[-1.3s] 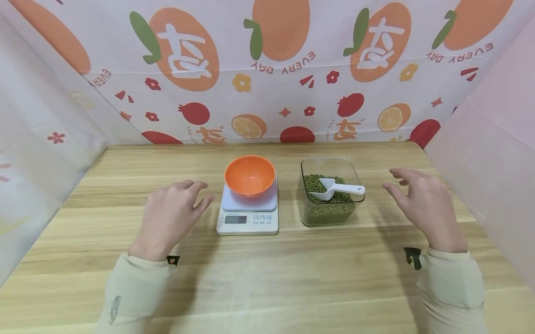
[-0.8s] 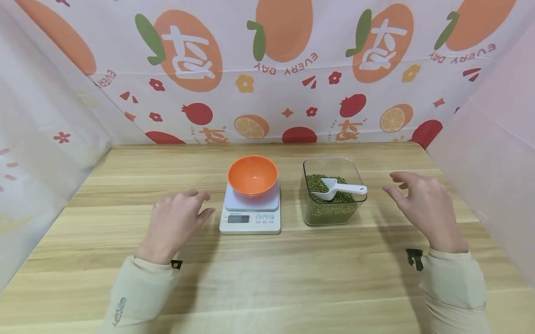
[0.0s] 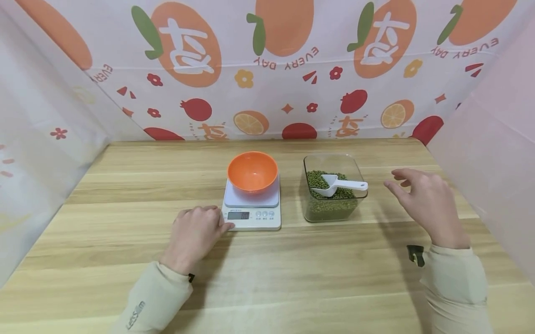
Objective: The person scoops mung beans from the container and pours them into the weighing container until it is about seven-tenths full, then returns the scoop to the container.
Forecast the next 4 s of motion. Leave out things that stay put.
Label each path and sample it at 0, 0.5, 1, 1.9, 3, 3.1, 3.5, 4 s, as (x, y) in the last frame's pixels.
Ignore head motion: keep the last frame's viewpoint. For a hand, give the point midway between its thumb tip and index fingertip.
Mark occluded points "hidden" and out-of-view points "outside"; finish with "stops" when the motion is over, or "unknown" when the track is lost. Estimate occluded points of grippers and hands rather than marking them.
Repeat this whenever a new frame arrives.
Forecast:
right hand: (377, 179) (378, 180) (378, 179) (374, 179) (338, 176) (336, 178) (332, 187) (331, 187)

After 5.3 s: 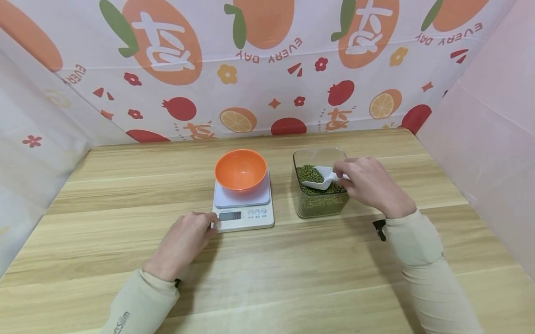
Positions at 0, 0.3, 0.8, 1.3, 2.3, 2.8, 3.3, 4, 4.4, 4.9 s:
white plastic scoop: (324, 177) (326, 176) (326, 174) (327, 169) (330, 151) (324, 148) (298, 141) (271, 143) (264, 143) (262, 151)
right hand: (327, 180) (331, 179) (331, 180) (335, 178) (338, 168) (333, 164) (310, 155) (282, 155) (275, 154) (271, 159)

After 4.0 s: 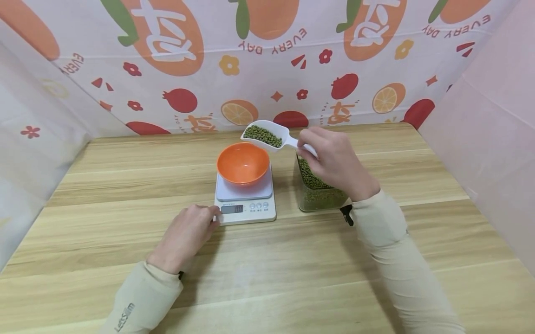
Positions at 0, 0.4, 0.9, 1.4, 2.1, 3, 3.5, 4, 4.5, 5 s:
white plastic scoop: (274, 137) (267, 137) (265, 145) (262, 154) (258, 159) (256, 160) (256, 159) (256, 157) stops
right hand: (286, 149) (278, 149) (274, 153) (269, 159) (260, 162) (260, 157) (263, 154) (260, 152) (256, 150) (256, 148)

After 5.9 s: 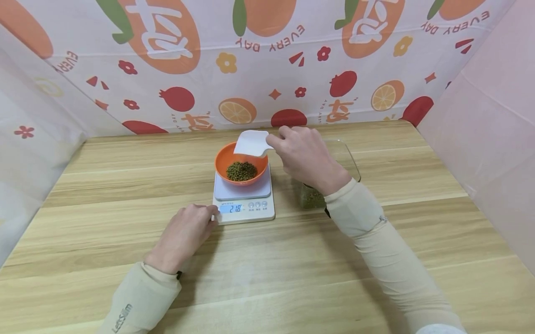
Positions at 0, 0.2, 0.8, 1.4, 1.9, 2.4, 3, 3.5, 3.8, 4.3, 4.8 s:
white plastic scoop: (257, 143) (260, 140) (277, 132) (292, 131) (310, 125) (323, 135) (332, 142) (335, 150) (336, 158) (339, 164) (340, 165)
right hand: (264, 143) (268, 143) (284, 140) (302, 140) (320, 133) (334, 143) (344, 147) (348, 149) (352, 154) (355, 155) (354, 148)

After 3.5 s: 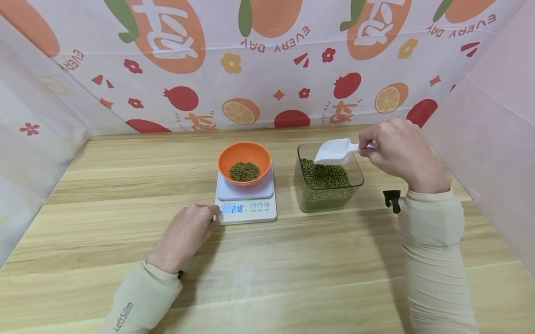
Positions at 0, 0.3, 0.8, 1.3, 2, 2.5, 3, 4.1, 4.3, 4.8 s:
white plastic scoop: (339, 151) (340, 160) (343, 165) (344, 167) (336, 171) (332, 173) (329, 175) stops
right hand: (353, 151) (356, 156) (359, 157) (359, 150) (343, 158) (340, 162) (336, 167) (320, 178) (322, 176) (327, 175)

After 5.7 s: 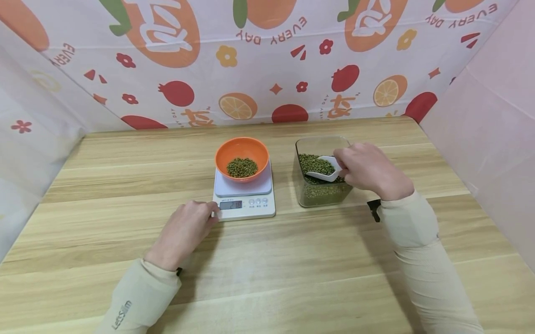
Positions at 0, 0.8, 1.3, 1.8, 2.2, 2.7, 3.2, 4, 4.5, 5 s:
white plastic scoop: (328, 168) (329, 162) (329, 154) (334, 144) (335, 140) (325, 138) (303, 135) (272, 143) (264, 149) (262, 151)
right hand: (333, 172) (335, 169) (334, 165) (338, 159) (338, 155) (330, 153) (309, 148) (278, 151) (265, 152) (261, 152)

